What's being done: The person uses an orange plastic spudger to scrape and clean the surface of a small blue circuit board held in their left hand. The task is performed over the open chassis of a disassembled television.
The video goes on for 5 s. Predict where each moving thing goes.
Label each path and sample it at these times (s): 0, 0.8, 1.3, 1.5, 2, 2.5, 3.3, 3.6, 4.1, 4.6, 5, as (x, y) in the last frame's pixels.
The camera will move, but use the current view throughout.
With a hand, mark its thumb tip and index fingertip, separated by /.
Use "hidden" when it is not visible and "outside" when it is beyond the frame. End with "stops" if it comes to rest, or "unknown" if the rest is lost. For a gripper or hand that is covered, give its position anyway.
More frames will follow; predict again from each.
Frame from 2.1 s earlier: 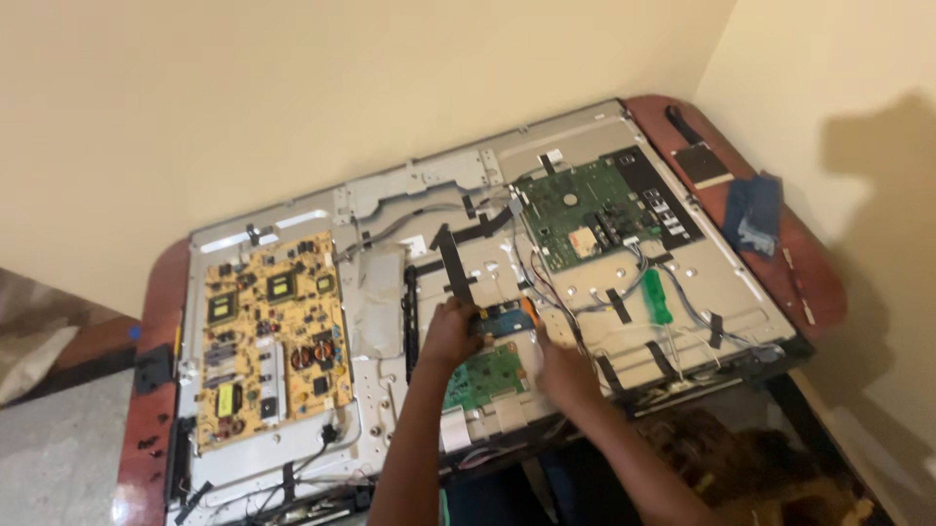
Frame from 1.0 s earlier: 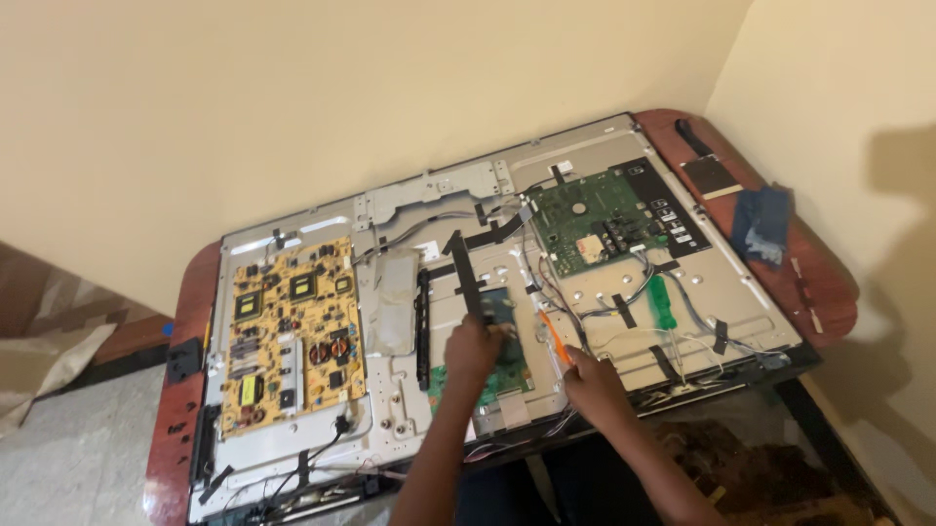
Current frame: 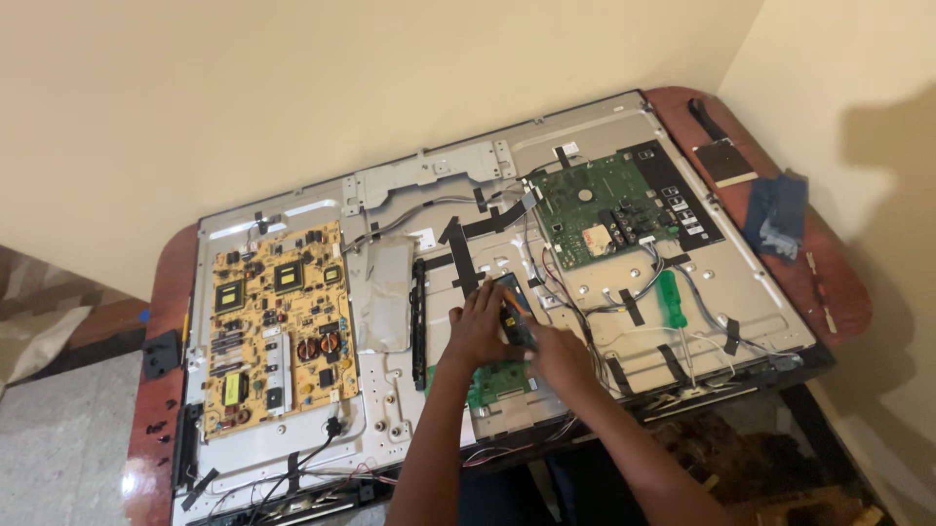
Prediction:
small blue circuit board: (516, 311) (523, 312) (522, 312) (527, 310) (525, 307) (524, 304) (514, 333) (517, 339) (521, 330) (520, 323) (521, 321)
orange plastic spudger: (526, 321) (548, 358) (534, 302) (544, 307) (540, 293) (557, 309) (575, 332) (598, 313) (563, 372) (545, 376) (545, 357)
left hand: (536, 361)/(502, 275) (538, 363)/(496, 273) (529, 359)/(503, 268) (537, 358)/(505, 263) (540, 355)/(499, 262) (536, 351)/(499, 261) (505, 341)/(498, 344) (496, 333)/(476, 324) (521, 313)/(490, 280) (526, 320)/(504, 292) (527, 321)/(508, 292)
right hand: (530, 361)/(528, 319) (568, 407)/(552, 359) (548, 334)/(533, 298) (547, 340)/(543, 309) (550, 320)/(537, 291) (553, 325)/(558, 296) (575, 342)/(578, 336) (591, 344)/(598, 306) (566, 391)/(553, 349) (579, 425)/(550, 376) (588, 364)/(546, 356)

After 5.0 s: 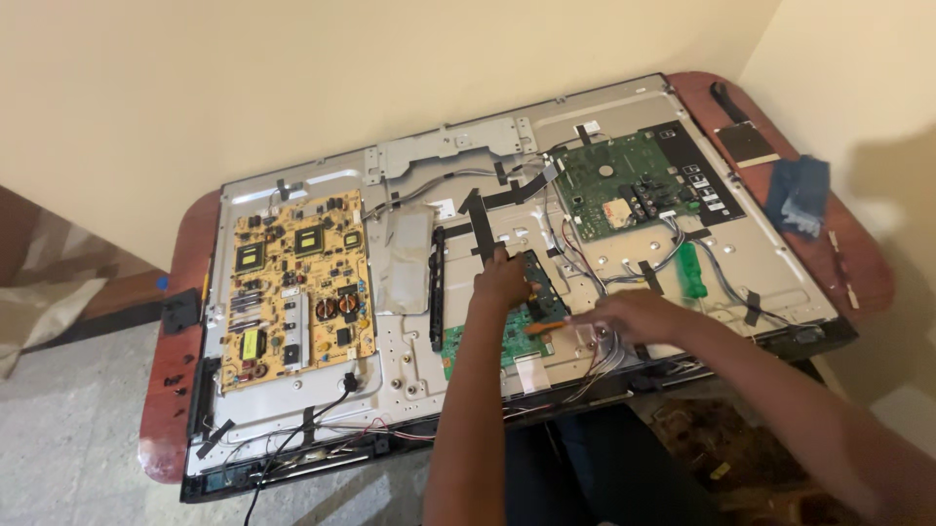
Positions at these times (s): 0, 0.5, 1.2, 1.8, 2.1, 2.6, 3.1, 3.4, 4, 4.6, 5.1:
orange plastic spudger: (563, 323) (566, 317) (581, 322) (544, 309) (538, 287) (526, 288) (538, 277) (555, 281) (563, 291) (571, 287) (479, 318)
left hand: (546, 287)/(527, 259) (546, 290)/(533, 249) (547, 281)/(527, 240) (553, 286)/(520, 241) (554, 315)/(519, 238) (555, 318)/(505, 227) (553, 313)/(494, 230) (553, 313)/(495, 232) (556, 314)/(502, 230) (549, 289)/(502, 235) (479, 342)/(474, 330)
right hand: (606, 330)/(564, 322) (600, 311)/(565, 310) (617, 358)/(583, 330) (549, 330)/(538, 295) (544, 338)/(538, 293) (545, 316)/(523, 271) (562, 300)/(527, 268) (562, 310)/(544, 269) (580, 323)/(565, 281) (593, 304)/(583, 298) (538, 286)/(503, 273)

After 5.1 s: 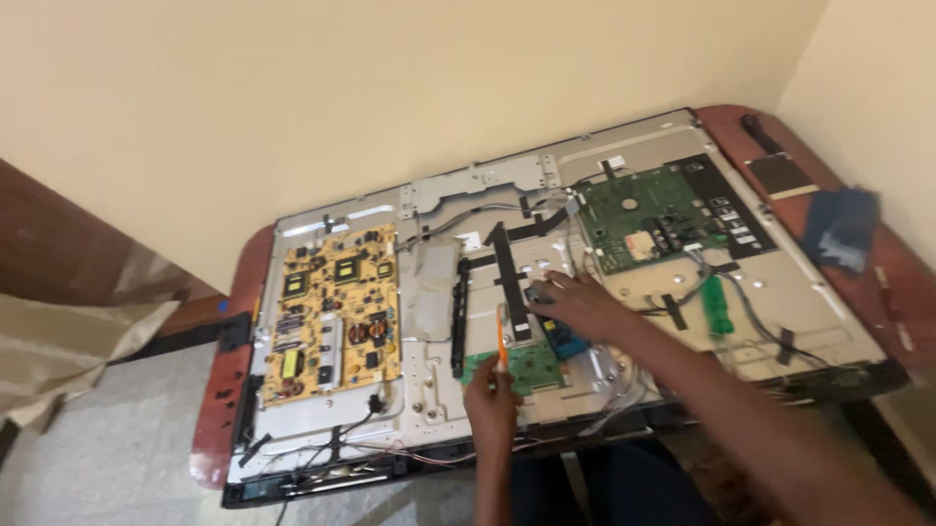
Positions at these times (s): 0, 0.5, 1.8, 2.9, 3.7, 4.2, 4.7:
orange plastic spudger: (503, 346) (515, 345) (554, 333) (554, 301) (545, 314) (527, 344) (556, 360)
left hand: (502, 370)/(498, 358) (525, 365)/(506, 345) (558, 364)/(547, 331) (563, 325)/(545, 297) (530, 345)/(533, 304) (532, 409)/(515, 359) (557, 408)/(541, 362)
right hand: (562, 316)/(526, 303) (555, 320)/(573, 315) (560, 356)/(558, 276) (571, 349)/(554, 285) (564, 357)/(562, 289) stops

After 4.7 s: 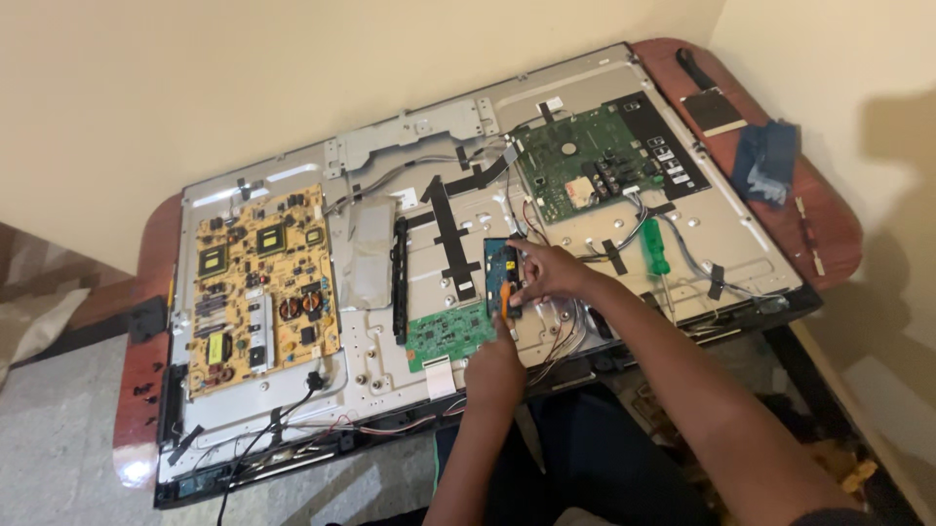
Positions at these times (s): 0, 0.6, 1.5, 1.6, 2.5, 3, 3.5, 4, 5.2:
orange plastic spudger: (503, 314) (491, 301) (504, 335) (503, 331) (498, 318) (490, 293) (479, 267) (486, 258) (496, 274)
left hand: (507, 361)/(489, 317) (494, 352)/(484, 312) (506, 377)/(490, 342) (509, 376)/(489, 342) (502, 359)/(481, 320) (480, 331)/(479, 291) (495, 305)/(474, 267) (506, 301)/(477, 261) (498, 314)/(484, 272)

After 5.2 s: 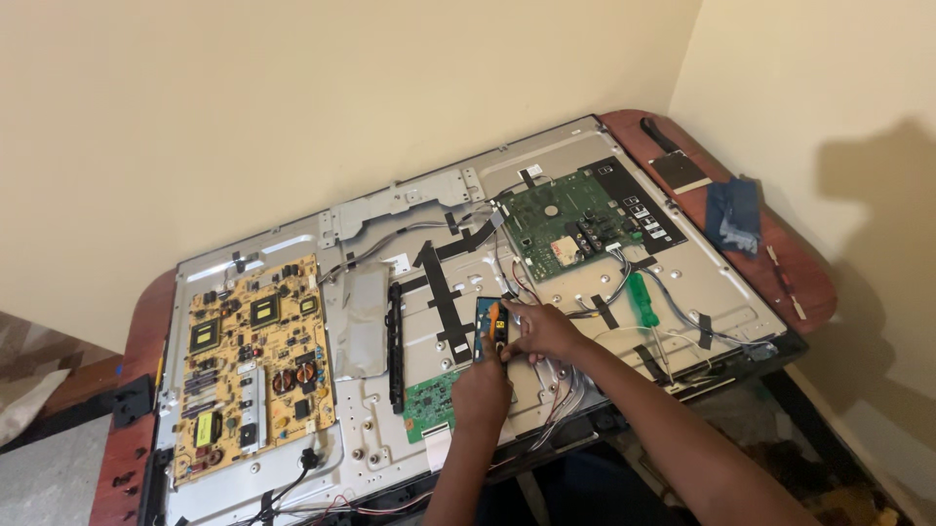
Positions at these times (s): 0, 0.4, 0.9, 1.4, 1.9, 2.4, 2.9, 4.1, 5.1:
orange plastic spudger: (491, 333) (491, 333) (487, 369) (486, 346) (490, 343) (490, 374) (489, 385) (490, 344) (479, 345)
left hand: (496, 374)/(480, 332) (497, 376)/(480, 333) (485, 412)/(477, 371) (489, 386)/(478, 349) (501, 384)/(480, 346) (491, 420)/(477, 377) (490, 432)/(475, 388) (503, 383)/(481, 346) (489, 387)/(471, 354)

